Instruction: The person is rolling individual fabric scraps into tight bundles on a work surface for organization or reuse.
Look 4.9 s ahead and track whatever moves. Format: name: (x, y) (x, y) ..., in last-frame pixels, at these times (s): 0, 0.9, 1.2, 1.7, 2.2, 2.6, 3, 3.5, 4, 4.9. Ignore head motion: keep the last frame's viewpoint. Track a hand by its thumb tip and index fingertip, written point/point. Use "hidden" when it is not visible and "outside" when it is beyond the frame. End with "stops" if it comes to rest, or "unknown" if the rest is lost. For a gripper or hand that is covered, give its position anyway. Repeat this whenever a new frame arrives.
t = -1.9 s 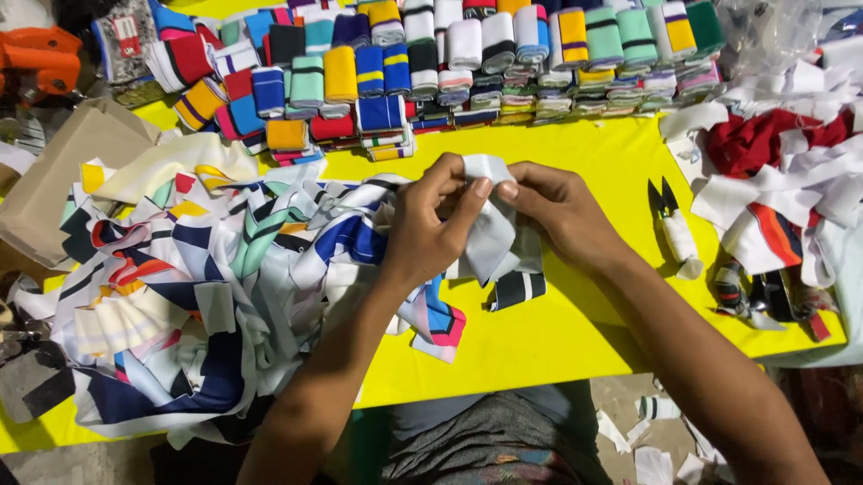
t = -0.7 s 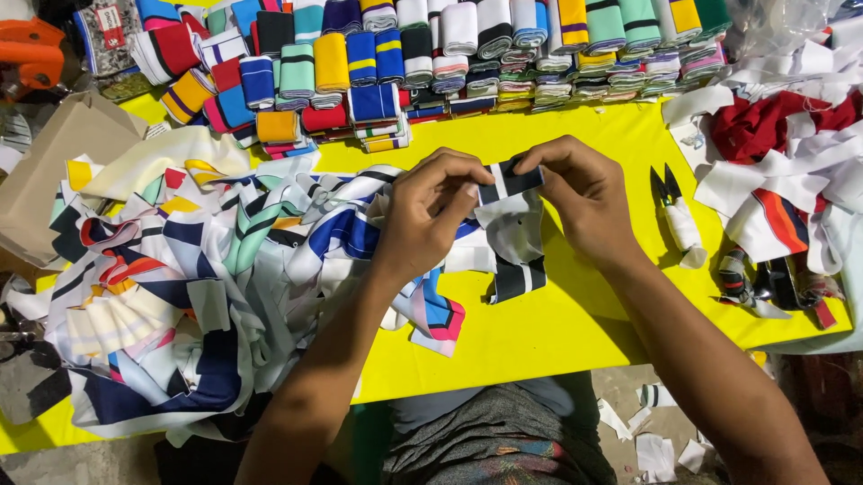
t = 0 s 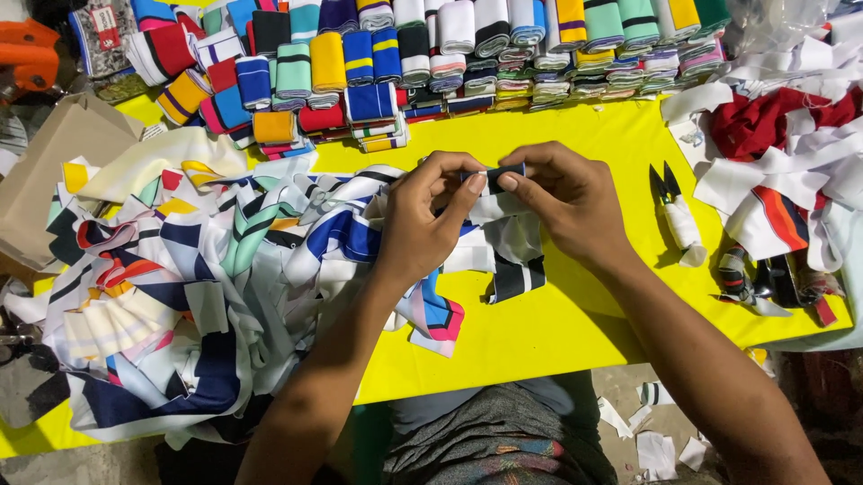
right hand: (513, 182)/(505, 158) (515, 185)/(502, 168) (525, 181)/(510, 164) (534, 179)/(509, 165) (514, 185)/(504, 166) (512, 188)/(501, 167) (514, 186)/(501, 166) (530, 185)/(510, 168) (532, 182)/(509, 146) (506, 193)/(494, 178)

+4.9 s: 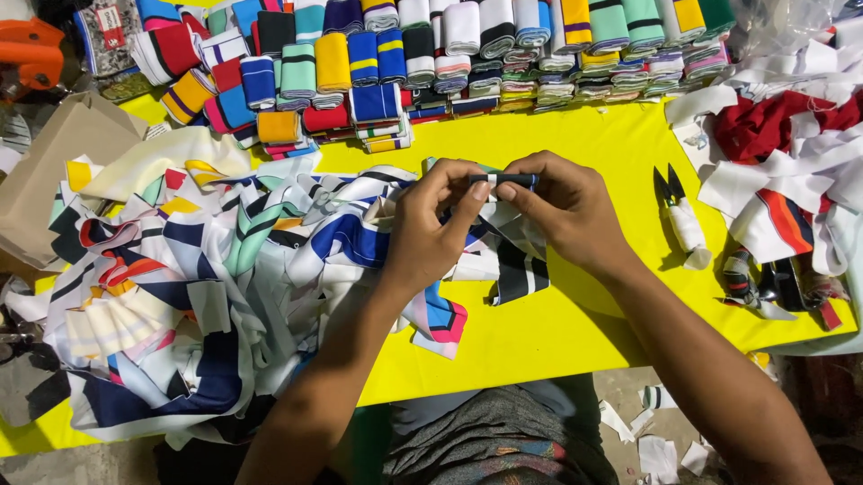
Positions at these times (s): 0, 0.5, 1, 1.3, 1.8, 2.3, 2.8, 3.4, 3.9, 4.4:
black and pale gray fabric strip with white stripe: (503, 181) (497, 175) (504, 180) (501, 192) (501, 186) (503, 182) (538, 131) (565, 96) (498, 165) (491, 173)
left hand: (483, 190)/(484, 176) (480, 183)/(482, 174) (483, 192)/(486, 173) (457, 178)/(480, 174) (487, 191)/(485, 167) (493, 194)/(487, 174) (527, 225)/(519, 232) (506, 226)/(514, 167) (490, 195)/(489, 158) (478, 188)/(478, 167)
right hand: (509, 195)/(498, 180) (516, 187)/(500, 173) (525, 183)/(514, 160) (535, 194)/(519, 171) (518, 189)/(506, 173) (521, 187)/(510, 172) (563, 127)/(565, 112) (600, 93)/(606, 77) (514, 159)/(514, 147) (511, 176)/(502, 163)

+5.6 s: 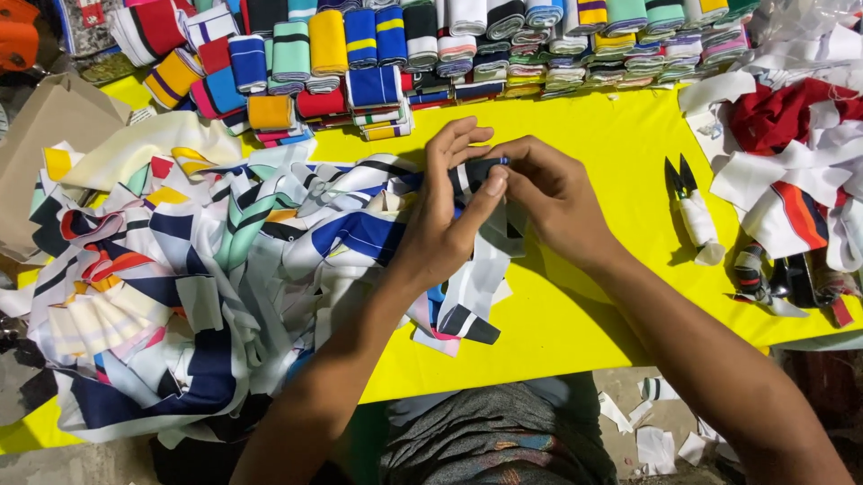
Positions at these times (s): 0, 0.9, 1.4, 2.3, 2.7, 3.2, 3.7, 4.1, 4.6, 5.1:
black and pale gray fabric strip with white stripe: (479, 174) (485, 158) (496, 167) (497, 171) (490, 167) (485, 164) (490, 177) (488, 163) stops
left hand: (500, 181)/(474, 123) (465, 164)/(475, 160) (482, 174)/(481, 157) (478, 179)/(479, 159) (480, 176)/(475, 158) (485, 180)/(476, 151) (446, 186)/(477, 160) (478, 175)/(479, 149) stops
right hand: (504, 170)/(483, 157) (505, 162)/(483, 139) (513, 176)/(504, 157) (519, 164)/(506, 128) (508, 172)/(496, 153) (512, 169)/(501, 148) (535, 171)/(513, 158) (511, 169)/(496, 153) (507, 169)/(489, 151) (513, 163)/(500, 145)

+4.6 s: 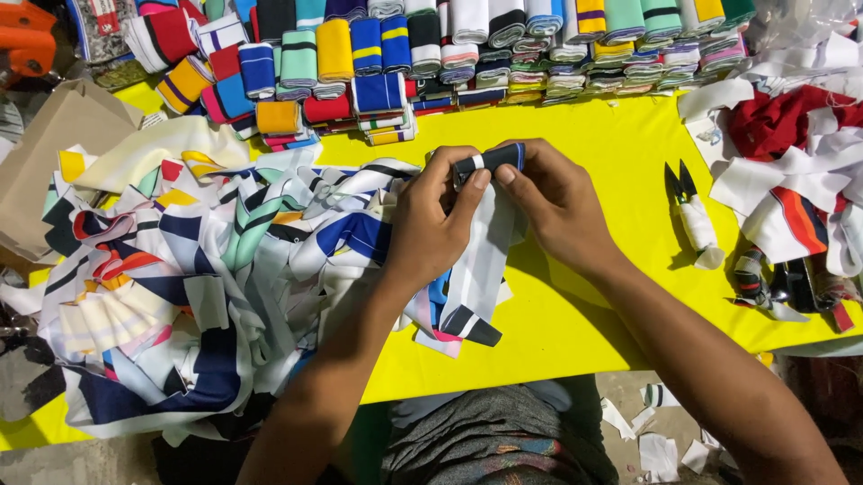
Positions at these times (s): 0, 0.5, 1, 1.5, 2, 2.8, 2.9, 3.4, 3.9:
right hand: (507, 173)/(490, 156) (513, 167)/(501, 150) (520, 171)/(511, 151) (512, 167)/(502, 139) (497, 181)/(482, 138) (511, 169)/(499, 160) (508, 170)/(496, 158) (512, 173)/(499, 158) (515, 171)/(501, 149)

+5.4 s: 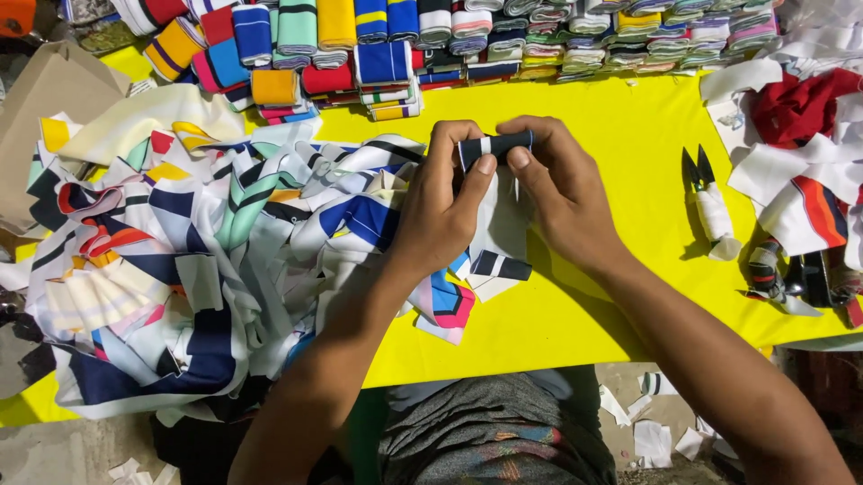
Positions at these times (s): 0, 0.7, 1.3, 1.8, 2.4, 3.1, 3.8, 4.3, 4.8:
left hand: (482, 157)/(482, 140) (482, 155)/(485, 134) (489, 160)/(481, 129) (486, 156)/(486, 139) (486, 160)/(488, 142) (452, 142)/(485, 135) (489, 170)/(482, 147) (484, 162)/(479, 143) (485, 161)/(486, 138)
right hand: (523, 152)/(501, 124) (528, 150)/(516, 127) (518, 154)/(504, 132) (518, 154)/(495, 116) (516, 158)/(506, 140) (535, 155)/(517, 142) (514, 166)/(512, 126) (518, 160)/(505, 141) (514, 166)/(505, 137)

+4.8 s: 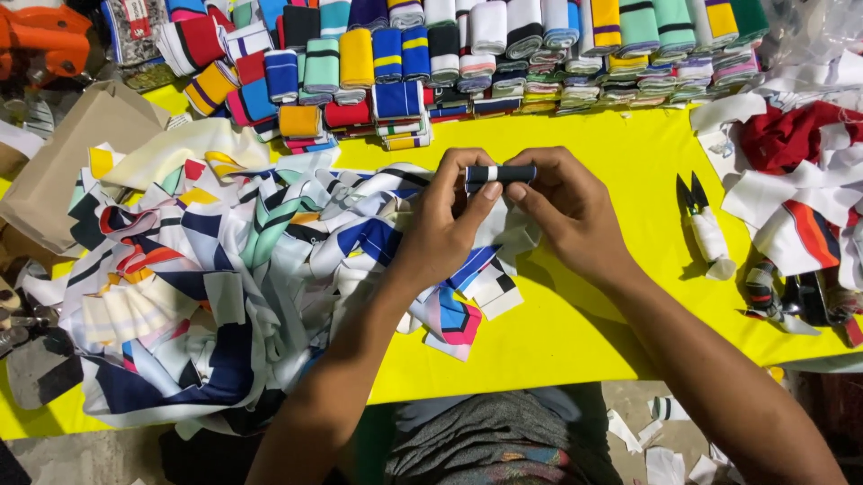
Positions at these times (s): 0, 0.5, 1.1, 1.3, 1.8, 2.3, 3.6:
right hand: (517, 191)/(508, 164) (544, 187)/(521, 161) (516, 194)/(505, 173) (514, 193)/(507, 160) (525, 194)/(516, 170) (527, 184)/(511, 158) (516, 185)/(509, 168)

